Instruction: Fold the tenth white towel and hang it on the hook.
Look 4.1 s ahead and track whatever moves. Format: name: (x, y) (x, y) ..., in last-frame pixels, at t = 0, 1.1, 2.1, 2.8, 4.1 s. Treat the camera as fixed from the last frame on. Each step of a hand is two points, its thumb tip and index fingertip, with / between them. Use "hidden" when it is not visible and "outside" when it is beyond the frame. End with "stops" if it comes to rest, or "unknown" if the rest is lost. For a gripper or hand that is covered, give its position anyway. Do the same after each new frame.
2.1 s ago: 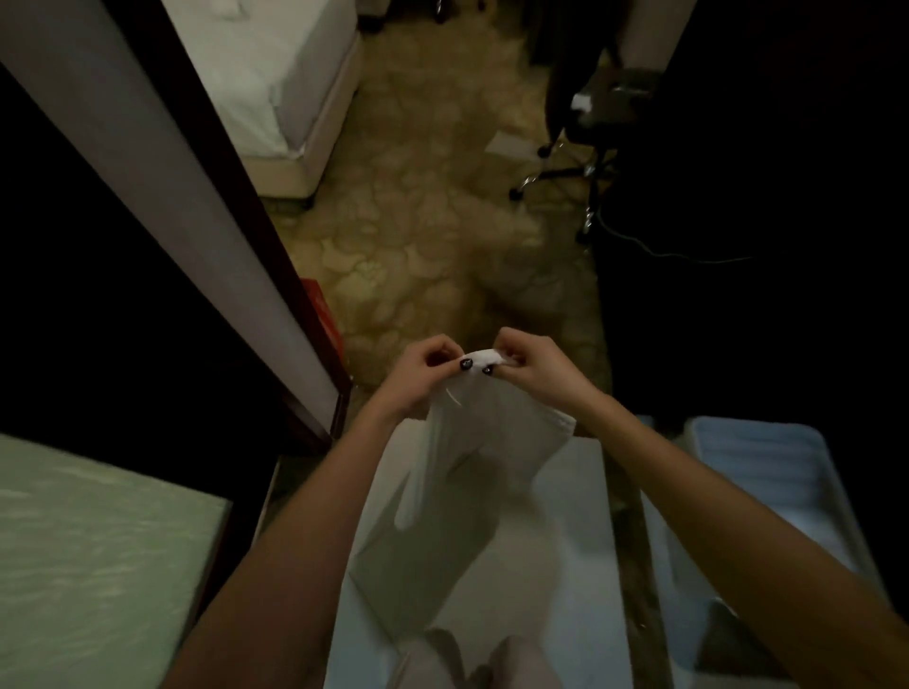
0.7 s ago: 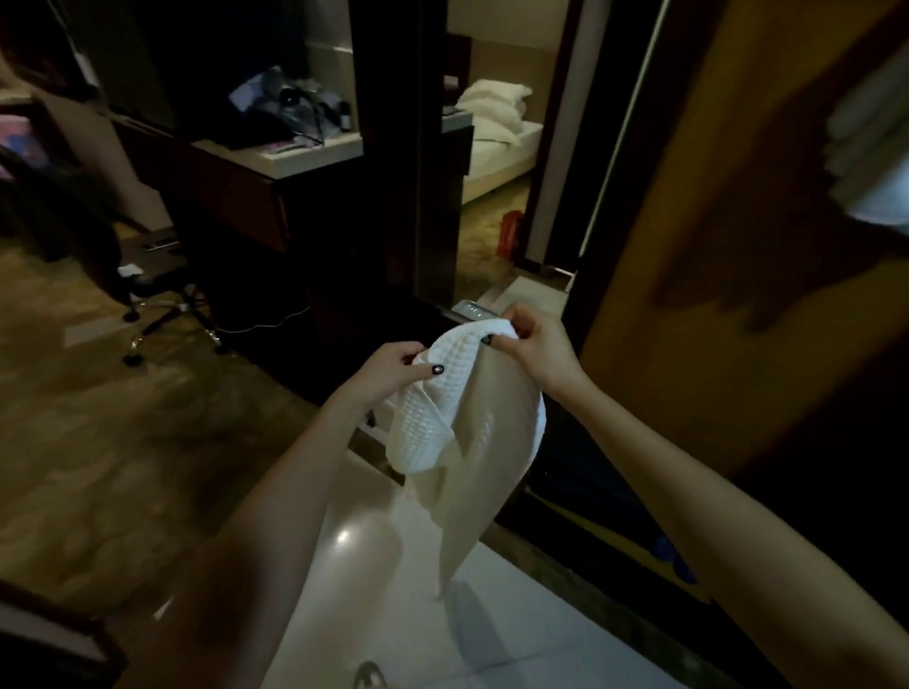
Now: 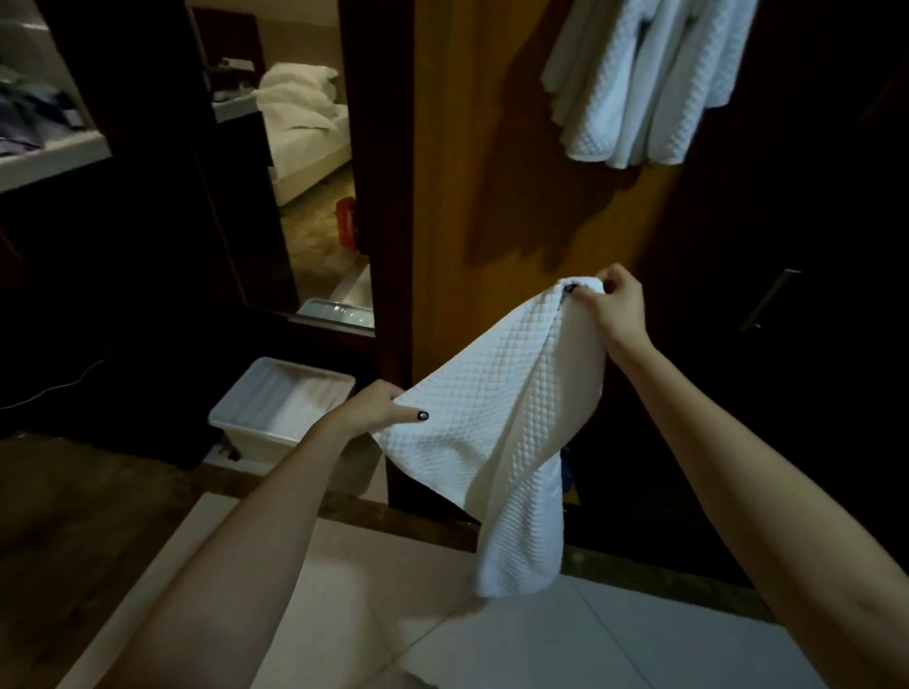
white waffle towel with embossed logo: (511, 419) (453, 368) (518, 377) (526, 410) (517, 383)
left hand: (427, 416)/(415, 423) (537, 242)/(530, 258) (489, 256)/(492, 257) (537, 313)/(530, 286) (537, 244)/(535, 246)
right hand: (576, 287)/(591, 291) (503, 318)/(500, 302) (586, 325)/(589, 287) (546, 273)/(553, 293) (635, 352)/(652, 351)

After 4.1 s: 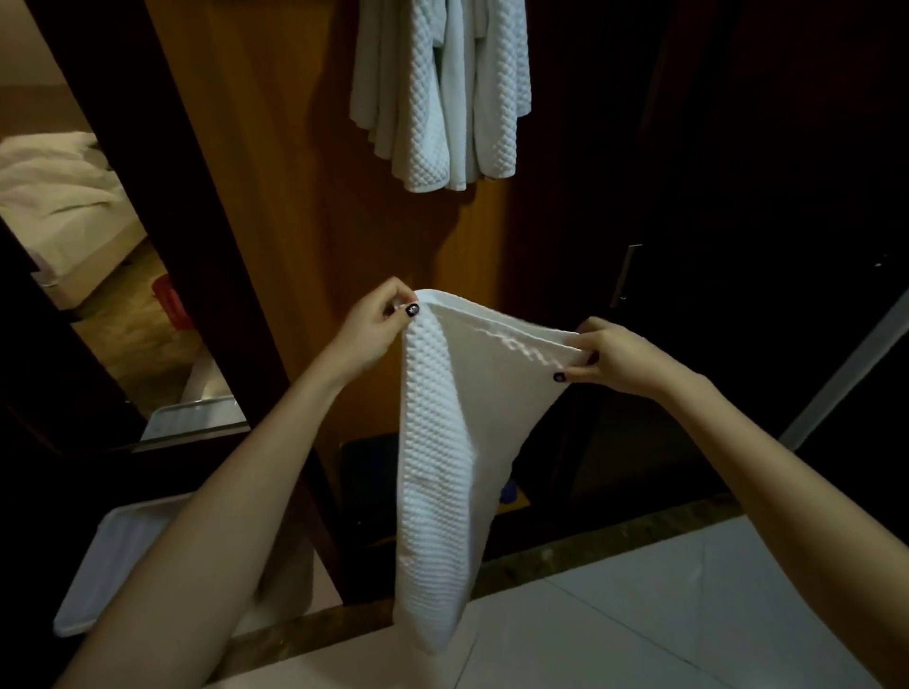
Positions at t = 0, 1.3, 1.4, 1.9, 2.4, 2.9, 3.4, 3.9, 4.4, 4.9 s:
white waffle towel with embossed logo: (452, 455) (468, 471) (468, 477) (466, 477) (470, 455) (454, 463) (503, 384) (484, 411) (483, 401) (512, 360)
left hand: (419, 304)/(420, 308) (430, 333)/(430, 332) (435, 328)/(435, 325) (443, 314)/(446, 309) (447, 282)/(448, 263) (411, 292)/(413, 280) (447, 188)/(443, 152) (448, 146)/(429, 141) (446, 342)/(437, 339) (473, 297)/(440, 327)
right hand: (555, 378)/(569, 370) (508, 344)/(495, 343) (496, 363)/(487, 350) (463, 328)/(472, 322) (451, 280)/(469, 284) (486, 321)/(513, 314) (509, 207)/(560, 113) (509, 259)/(504, 212) (502, 258)/(495, 243) (541, 204)/(537, 170)

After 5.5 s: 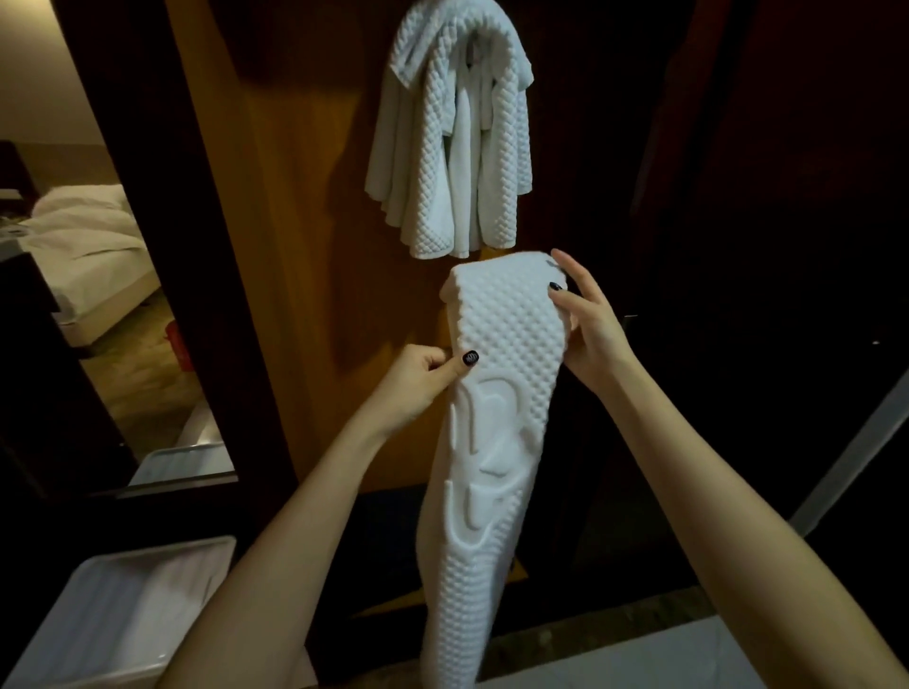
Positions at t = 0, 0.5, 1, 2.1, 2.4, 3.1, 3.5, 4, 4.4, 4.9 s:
white waffle towel with embossed logo: (493, 433) (485, 426) (488, 414) (523, 377) (547, 393) (554, 383) (545, 378) (562, 379) (560, 380) (541, 379)
left hand: (476, 353)/(441, 390) (465, 319)/(447, 350) (444, 375)/(451, 365) (464, 425)/(485, 445) (499, 498)/(507, 454) (509, 477)/(483, 508) (468, 470)/(457, 474) (463, 506)/(437, 504) (445, 521)/(470, 493) (424, 552)/(442, 524)
right hand: (543, 293)/(547, 250) (516, 305)/(518, 261) (512, 282)/(507, 243) (567, 252)/(569, 228) (592, 257)/(585, 236) (592, 243)/(588, 221) (610, 232)/(607, 213) (613, 236)/(613, 221) (628, 248)/(633, 237) (620, 269)/(629, 262)

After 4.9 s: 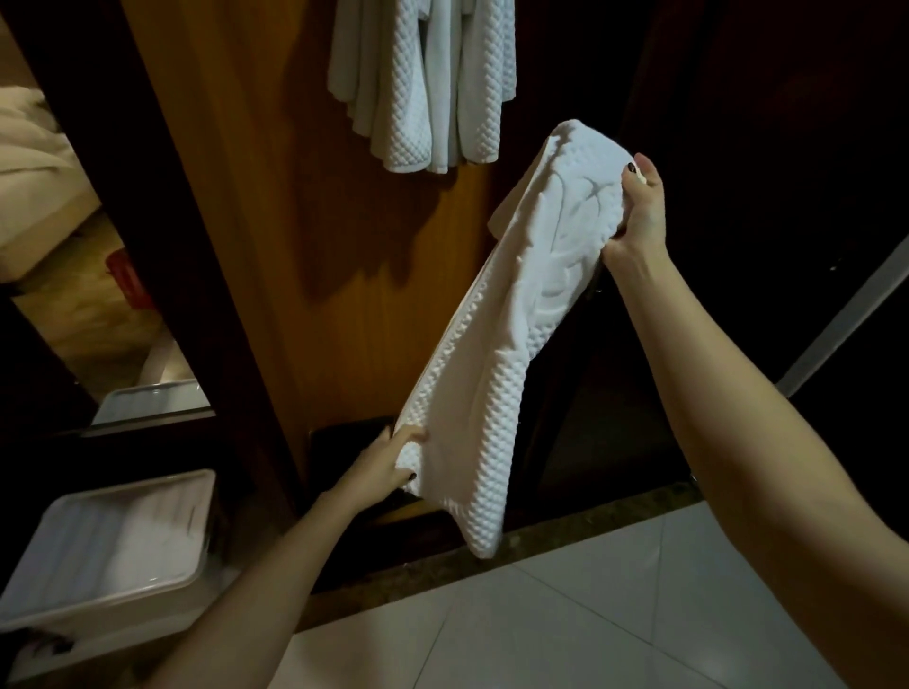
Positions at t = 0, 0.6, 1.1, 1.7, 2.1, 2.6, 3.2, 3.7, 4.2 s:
white waffle towel with embossed logo: (528, 298) (530, 301) (533, 297) (527, 315) (534, 312) (528, 314) (532, 290) (526, 275) (531, 261)
left hand: (411, 469)/(429, 443) (389, 446)/(362, 408) (374, 410)/(360, 407) (400, 410)/(406, 401) (334, 389)/(330, 394) (367, 427)/(361, 387) (418, 461)/(428, 456) (382, 437)/(360, 416) (364, 433)/(362, 437)
right hand: (617, 177)/(625, 171) (631, 192)/(639, 186) (629, 196)/(635, 189) (605, 213)/(609, 206) (637, 243)/(643, 234) (623, 241)/(634, 236) (614, 203)/(624, 196) (625, 203)/(635, 196) (631, 179)/(641, 172)

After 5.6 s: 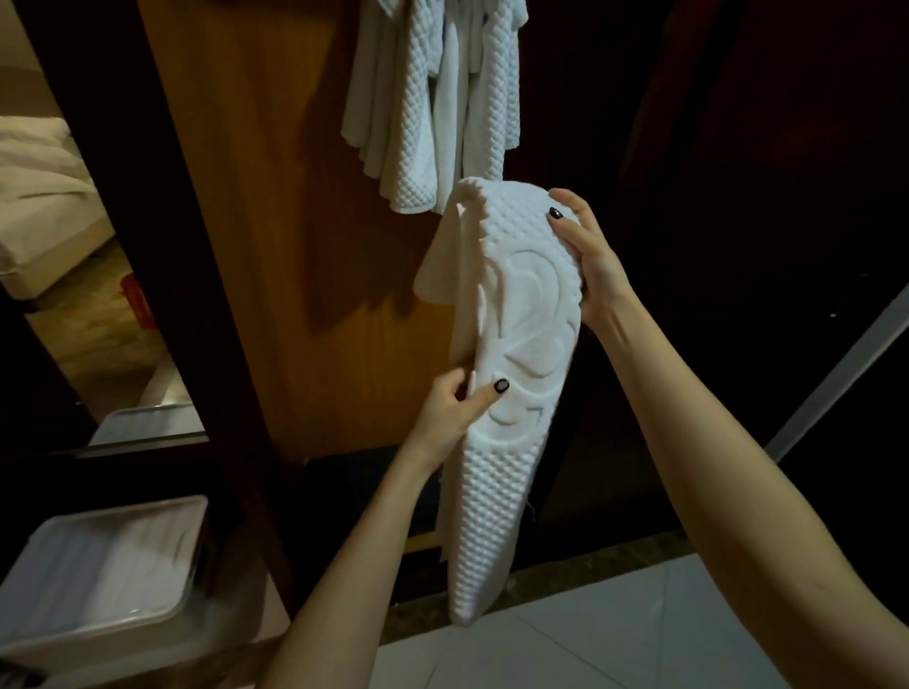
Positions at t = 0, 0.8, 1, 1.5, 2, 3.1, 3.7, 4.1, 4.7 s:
white waffle towel with embossed logo: (514, 348) (518, 337) (511, 336) (517, 283) (532, 256) outside outside outside outside
left hand: (509, 382)/(503, 385) (498, 269)/(501, 241) (489, 265)/(486, 264) (497, 314)/(490, 290) (483, 361)/(479, 317) outside outside unknown
right hand: (544, 219)/(545, 197) (538, 198)/(577, 128) (536, 197)/(552, 120) (557, 153)/(581, 80) (609, 140)/(651, 87) outside outside unknown

